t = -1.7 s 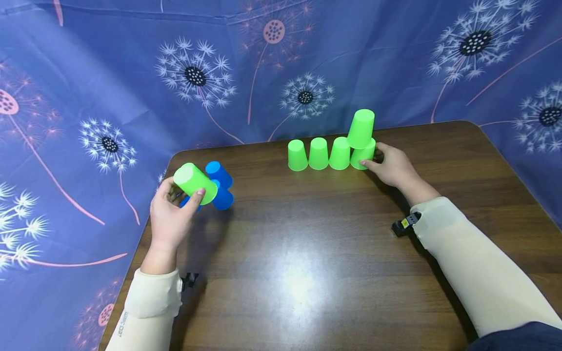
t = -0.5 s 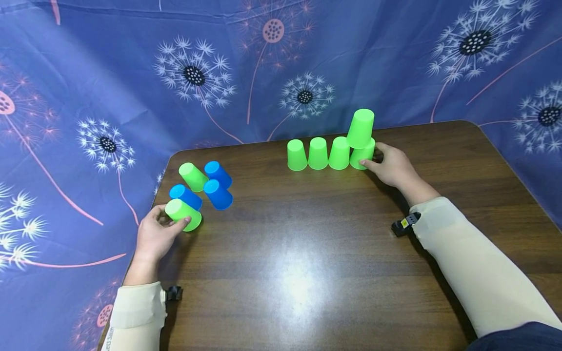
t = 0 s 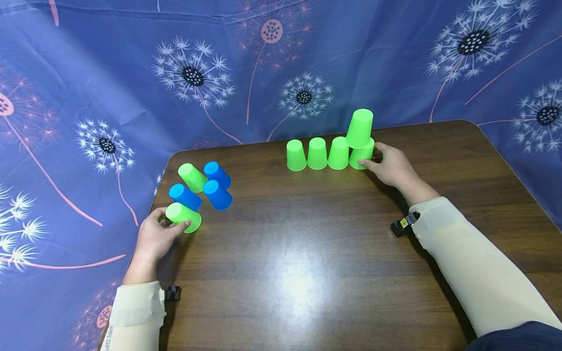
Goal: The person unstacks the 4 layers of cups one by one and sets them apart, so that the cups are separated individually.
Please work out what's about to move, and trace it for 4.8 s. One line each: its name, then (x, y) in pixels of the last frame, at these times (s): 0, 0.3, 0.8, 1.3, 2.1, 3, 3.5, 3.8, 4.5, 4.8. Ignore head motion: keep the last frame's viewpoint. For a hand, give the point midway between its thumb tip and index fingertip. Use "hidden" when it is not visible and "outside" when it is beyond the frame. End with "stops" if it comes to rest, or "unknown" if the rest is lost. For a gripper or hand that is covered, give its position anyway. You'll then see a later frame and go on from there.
green plastic cup: (359, 129) (359, 129) (359, 129) (359, 129) (359, 129) (359, 129) (360, 127) (358, 126) (332, 131) (312, 140)
left hand: (183, 217) (182, 215) (174, 207) (197, 170) (311, 134) (363, 123) (369, 120) (367, 120) (340, 126) (319, 136)

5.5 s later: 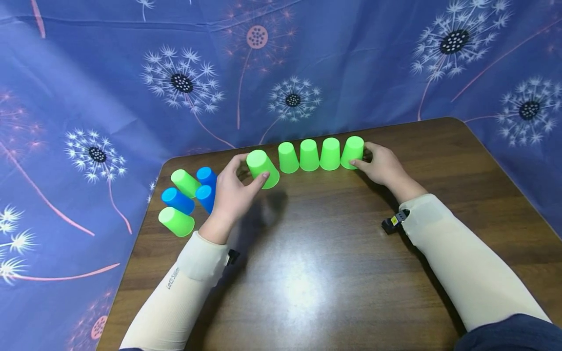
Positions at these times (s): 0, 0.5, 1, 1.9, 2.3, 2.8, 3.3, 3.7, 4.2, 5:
green plastic cup: (263, 169) (238, 194) (213, 210) (201, 220) stops
left hand: (265, 164) (239, 190) (213, 208) (200, 218) (198, 217) (200, 195) (249, 169) (272, 158) (284, 152) (292, 152)

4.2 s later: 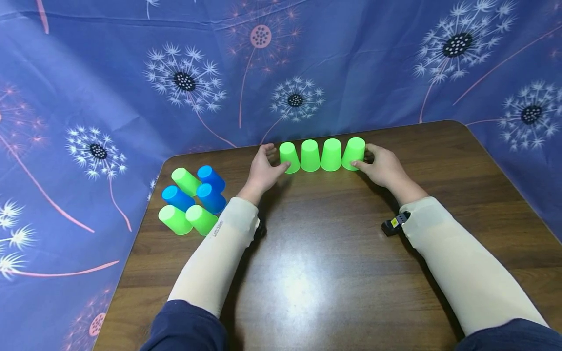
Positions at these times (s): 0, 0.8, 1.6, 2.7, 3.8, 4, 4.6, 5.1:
green plastic cup: (289, 157) (288, 158) (281, 165) (247, 203) (188, 243) (177, 244) (166, 245) (166, 244)
left hand: (286, 152) (294, 153) (285, 160) (250, 200) (189, 240) (178, 242) (165, 243) (165, 241)

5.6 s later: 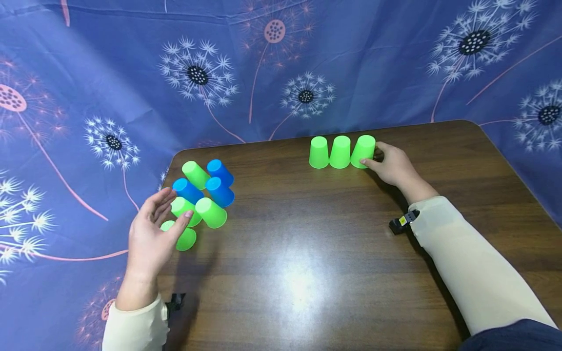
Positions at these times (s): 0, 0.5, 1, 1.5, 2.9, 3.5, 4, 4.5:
green plastic cup: (319, 152) (319, 152) (319, 152) (320, 152) (265, 166) (248, 170) stops
left hand: (184, 201) (278, 177) (306, 154) (321, 146) (268, 159) (249, 164) (248, 162) (251, 148)

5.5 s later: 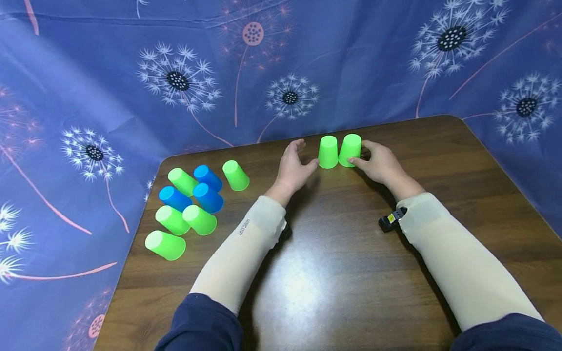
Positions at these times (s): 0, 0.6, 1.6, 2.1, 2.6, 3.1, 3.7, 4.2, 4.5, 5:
green plastic cup: (328, 152) (328, 151) (321, 150) (316, 151) (306, 154) (295, 159) (274, 175) (258, 187) (249, 197) (240, 212)
left hand: (316, 149) (332, 148) (328, 144) (322, 145) (312, 149) (300, 154) (278, 171) (262, 184) (253, 196) (243, 210)

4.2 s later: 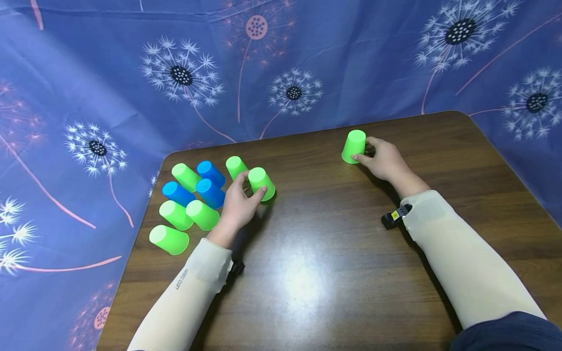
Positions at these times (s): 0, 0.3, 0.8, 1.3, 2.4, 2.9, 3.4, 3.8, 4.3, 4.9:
green plastic cup: (262, 183) (252, 194) (243, 208) (240, 215) stops
green plastic cup: (354, 146) (354, 146) (354, 146) (353, 147) (327, 164) (293, 188) (274, 198) (267, 202) (264, 204) (263, 206)
left hand: (265, 180) (256, 193) (246, 206) (242, 215) stops

